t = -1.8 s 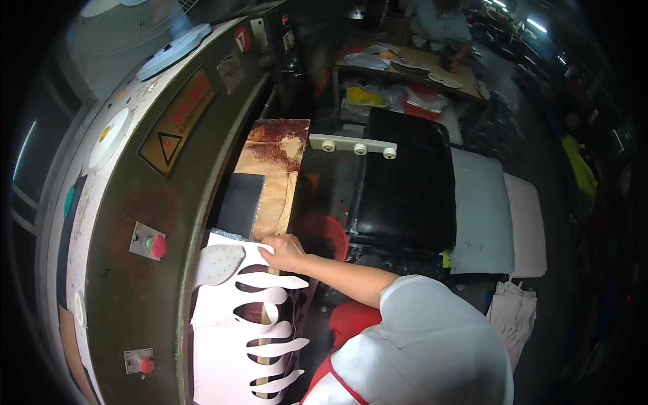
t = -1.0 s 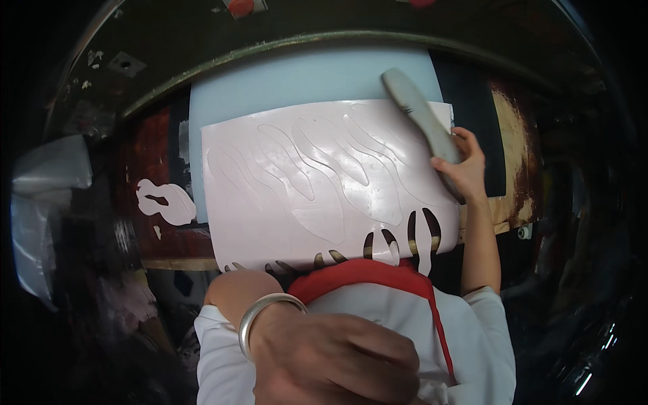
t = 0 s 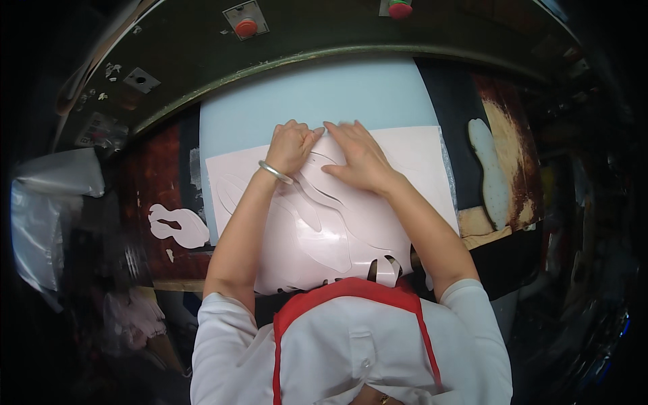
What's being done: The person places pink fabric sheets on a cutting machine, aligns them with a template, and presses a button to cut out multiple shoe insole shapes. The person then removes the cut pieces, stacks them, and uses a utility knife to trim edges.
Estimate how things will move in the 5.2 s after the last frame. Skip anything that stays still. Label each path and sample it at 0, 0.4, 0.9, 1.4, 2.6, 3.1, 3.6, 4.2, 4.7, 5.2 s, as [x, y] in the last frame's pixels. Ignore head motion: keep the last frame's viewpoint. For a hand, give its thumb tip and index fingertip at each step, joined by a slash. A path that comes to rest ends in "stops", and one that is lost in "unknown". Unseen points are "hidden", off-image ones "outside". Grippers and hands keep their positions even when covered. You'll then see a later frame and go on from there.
pink die-cut fabric sheet: [329, 208] [315, 223] [310, 237] [314, 247] [318, 266] [367, 245] [377, 240] [357, 280] [351, 268] [345, 273]
bunch of pink cut shoe pieces: hidden hidden hidden hidden hidden hidden [430, 245] [142, 257] [325, 305] [340, 301]
left hand: [320, 131]/[309, 143] [303, 165]/[295, 167] [309, 198]/[304, 197] [312, 211]/[306, 208] [317, 228]/[313, 227] [299, 214]/[301, 214] [426, 261]/[430, 243] [161, 232]/[154, 218] [319, 295]/[330, 291] [333, 303]/[346, 294]
right hand: [334, 164]/[334, 138] [326, 176]/[322, 169] [326, 191]/[320, 182] [327, 205]/[322, 196] [333, 227]/[326, 220] [450, 218]/[465, 205] [435, 242]/[446, 214] [431, 270]/[439, 257] [407, 282]/[401, 256] [359, 302]/[356, 287]

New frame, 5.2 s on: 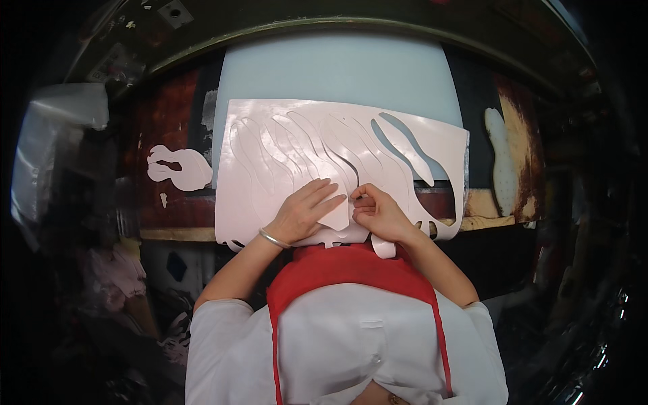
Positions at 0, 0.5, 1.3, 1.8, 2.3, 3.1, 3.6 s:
pink die-cut fabric sheet: [342, 170] [338, 167] [330, 171] [320, 167] [314, 166] [324, 165] [327, 166]
bunch of pink cut shoe pieces: [332, 211] [333, 209] [148, 101] [278, 204] [69, 169] [189, 167] [108, 167]
left hand: [323, 215]/[340, 197] [330, 233]/[337, 185] [165, 129]/[170, 113] [275, 218]/[278, 200] [65, 181]/[73, 163] [188, 182]/[188, 162] [83, 193]/[90, 173]
right hand: [355, 216]/[353, 200] [360, 211]/[357, 184] [316, 223]/[317, 217] [306, 213]/[311, 219] [311, 207]/[313, 210] [377, 197]/[375, 196] [387, 194]/[385, 193]

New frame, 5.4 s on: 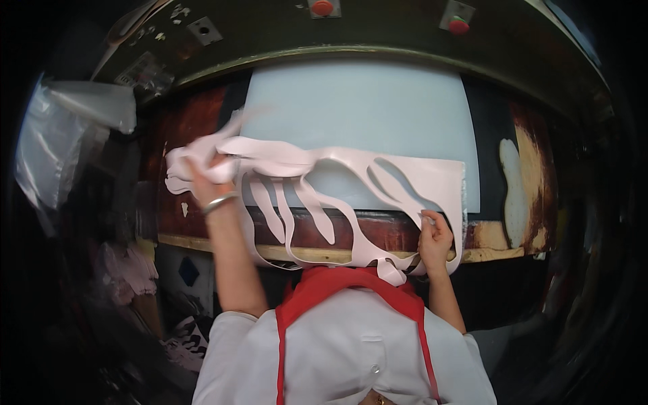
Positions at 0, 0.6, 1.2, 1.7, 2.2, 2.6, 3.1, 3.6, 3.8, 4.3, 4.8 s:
pink die-cut fabric sheet: [356, 208] [370, 170] [303, 191] [242, 270] [301, 371] stops
bunch of pink cut shoe pieces: [208, 157] [192, 192] stops
single pink cut shoe piece: hidden hidden hidden hidden outside [414, 348] [299, 396] [262, 381] [251, 375] [238, 388] [227, 395]
left hand: [184, 155]/[199, 144] [257, 215]/[250, 214] [252, 356]/[252, 346] outside outside [401, 366]/[406, 358] [303, 394]/[294, 401] [253, 386]/[251, 385] [251, 385]/[250, 382] [236, 394]/[239, 390] [232, 403]/[226, 396]
right hand: [421, 221]/[419, 213] [456, 202]/[462, 183] [318, 174]/[312, 163] [254, 270]/[250, 259] [349, 404]/[345, 402] [351, 389]/[344, 387] [302, 398]/[304, 391] [253, 377]/[254, 375] [245, 374]/[243, 371] [209, 343]/[195, 334] [215, 380]/[208, 376]

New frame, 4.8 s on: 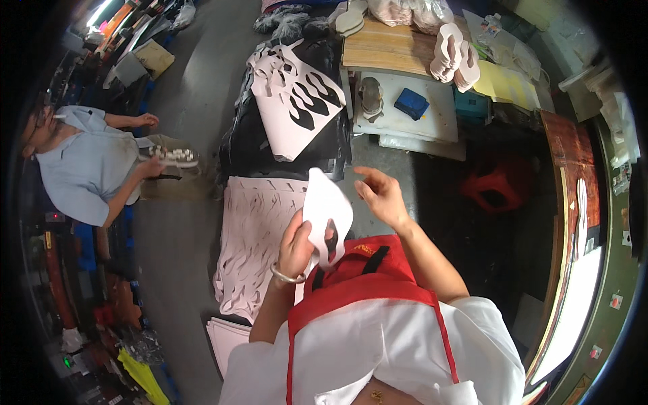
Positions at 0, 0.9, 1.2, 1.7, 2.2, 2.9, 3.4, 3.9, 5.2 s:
single pink cut shoe piece: [327, 215] [417, 207] [413, 206] [392, 262] [398, 267] [396, 266] [385, 275] [387, 279] [378, 273]
left hand: [306, 223]/[318, 209] [362, 228]/[379, 219] [366, 243]/[383, 218] [381, 254]/[393, 227] [390, 258]/[389, 247] [398, 278]/[395, 268] [391, 303]/[386, 295] [384, 305]/[384, 301] [375, 293]/[374, 287]
right hand: [354, 187]/[354, 170] [445, 195]/[444, 189] [449, 189]/[446, 187] [396, 265]/[399, 229] [399, 272]/[389, 270] [399, 279]/[402, 269] [392, 302]/[394, 299] [391, 302]/[390, 303] [380, 230]/[371, 237]

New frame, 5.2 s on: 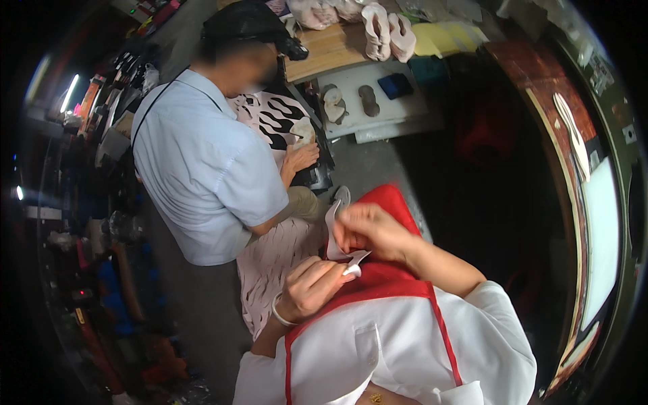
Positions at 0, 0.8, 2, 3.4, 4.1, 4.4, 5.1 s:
single pink cut shoe piece: [342, 253] [309, 261] [313, 262] [273, 251] [282, 276] [281, 282] [270, 274]
left hand: [347, 273]/[340, 267] [301, 274]/[295, 270] [314, 287]/[308, 282] [267, 257]/[259, 247] [268, 269]/[264, 262] [266, 274]/[260, 268] [263, 273]/[252, 262]
right hand: [341, 213]/[337, 223] [308, 149]/[286, 131] [347, 216]/[337, 188] [281, 242]/[272, 239] [66, 159]/[43, 123] [65, 231]/[42, 221] [267, 268]/[257, 264]

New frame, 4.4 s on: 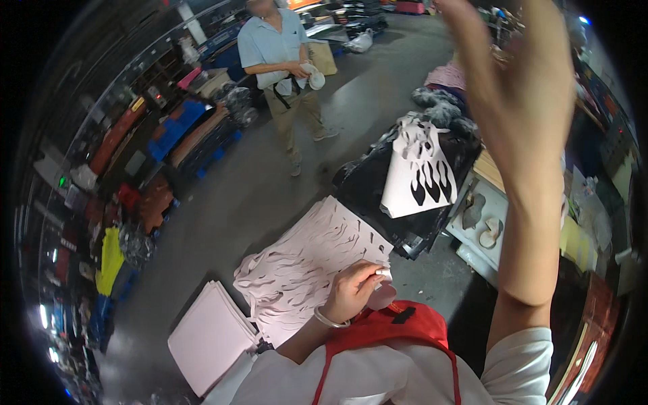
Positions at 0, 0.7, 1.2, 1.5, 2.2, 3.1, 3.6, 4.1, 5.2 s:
single pink cut shoe piece: [381, 291] [392, 280] [385, 286] [383, 285] [392, 275] [433, 243] [492, 250] [546, 280] [580, 302]
left hand: [377, 275]/[380, 268] [385, 273]/[389, 259] [383, 280]/[386, 267] [379, 281]/[382, 268] [384, 276]/[391, 261] [422, 246]/[435, 233] [478, 253]/[493, 248] [542, 276]/[551, 275] [579, 301]/[582, 305]
right hand: [409, 83]/[404, 41] [397, 275]/[394, 265] [391, 281]/[388, 272] [390, 282]/[386, 273] [395, 273]/[393, 265] [434, 247]/[435, 235] [486, 259]/[493, 249] [543, 283]/[550, 276] [577, 303]/[582, 305]

